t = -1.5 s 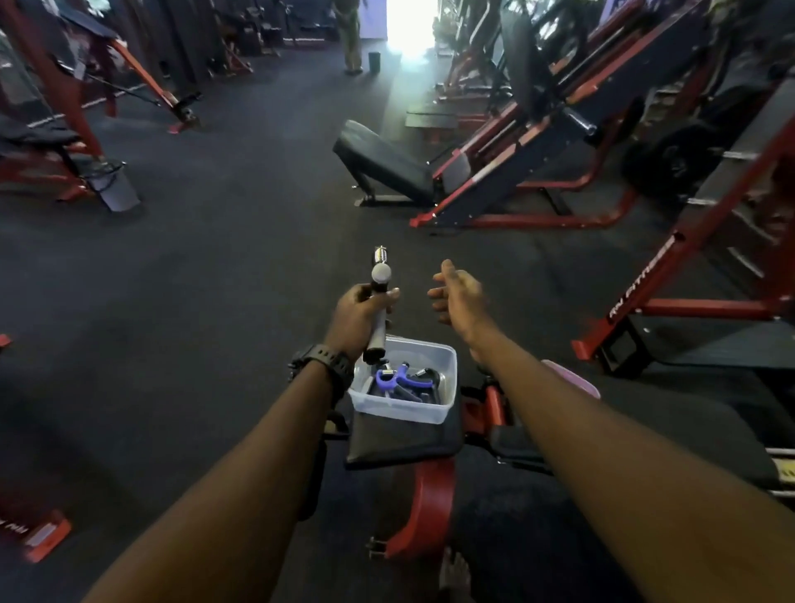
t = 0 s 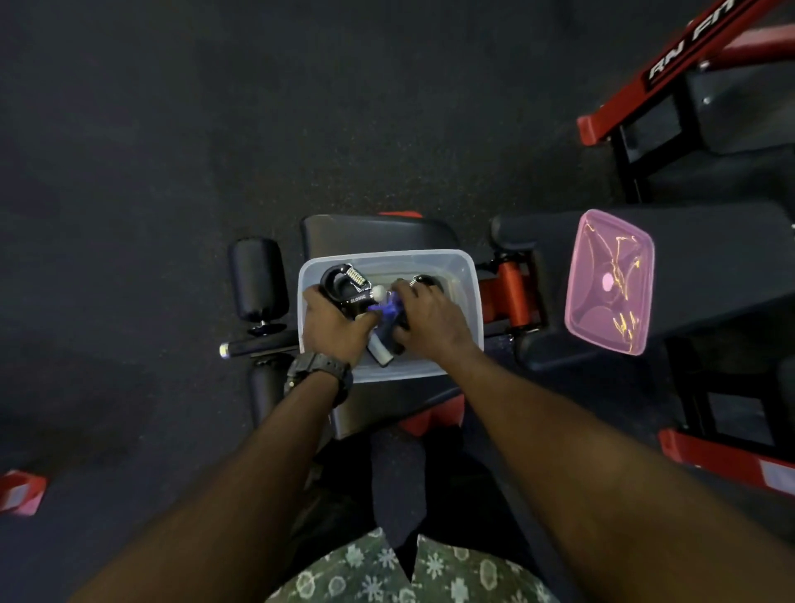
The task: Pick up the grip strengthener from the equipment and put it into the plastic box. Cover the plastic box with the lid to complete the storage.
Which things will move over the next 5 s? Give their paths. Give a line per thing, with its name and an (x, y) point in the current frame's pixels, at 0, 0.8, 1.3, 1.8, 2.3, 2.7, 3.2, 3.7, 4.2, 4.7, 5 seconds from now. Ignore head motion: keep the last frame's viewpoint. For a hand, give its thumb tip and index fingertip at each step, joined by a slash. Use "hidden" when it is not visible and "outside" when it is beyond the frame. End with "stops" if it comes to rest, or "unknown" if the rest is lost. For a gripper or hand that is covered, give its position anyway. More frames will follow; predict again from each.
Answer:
blue grip strengthener: (394, 308) (415, 307) (416, 310) (412, 314) (417, 304) (417, 304) (417, 304) (417, 304) hidden hidden hidden
pink plastic lid: (610, 282) (610, 282) (610, 282) (610, 282) (610, 282) (632, 285) (599, 287) (604, 255) (362, 315) (391, 316) (389, 315)
left hand: (379, 310)/(336, 296) (374, 314)/(324, 281) (384, 324)/(328, 282) (393, 299)/(366, 283) (532, 274)/(525, 295) (655, 258)/(635, 268) (606, 255)/(576, 255) (575, 205)/(551, 230) (282, 320)/(313, 291) (325, 314)/(295, 291) (328, 305)/(298, 282)
right hand: (399, 323)/(402, 289) (432, 317)/(447, 293) (438, 314)/(436, 272) (416, 306)/(423, 280) (544, 288)/(533, 291) (692, 300)/(678, 299) (650, 306)/(644, 305) (690, 255)/(694, 247) (408, 375)/(422, 329) (458, 302)/(482, 282) (449, 303)/(476, 282)

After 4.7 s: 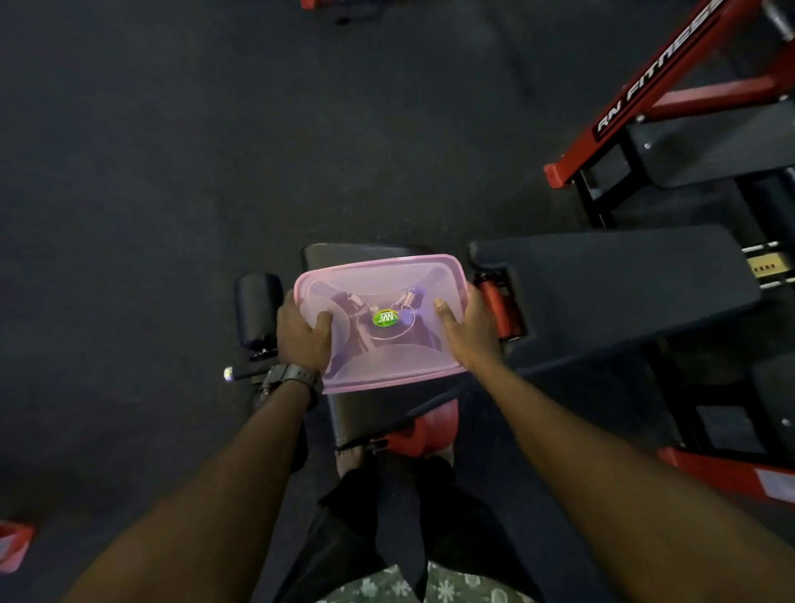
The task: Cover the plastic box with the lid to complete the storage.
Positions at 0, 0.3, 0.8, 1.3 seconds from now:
left hand: (325, 317)/(299, 300) (328, 311)/(301, 295) (332, 302)/(298, 288) (339, 302)/(297, 287)
right hand: (440, 302)/(461, 287) (433, 307)/(457, 290) (454, 289)/(456, 297) (457, 281)/(456, 296)

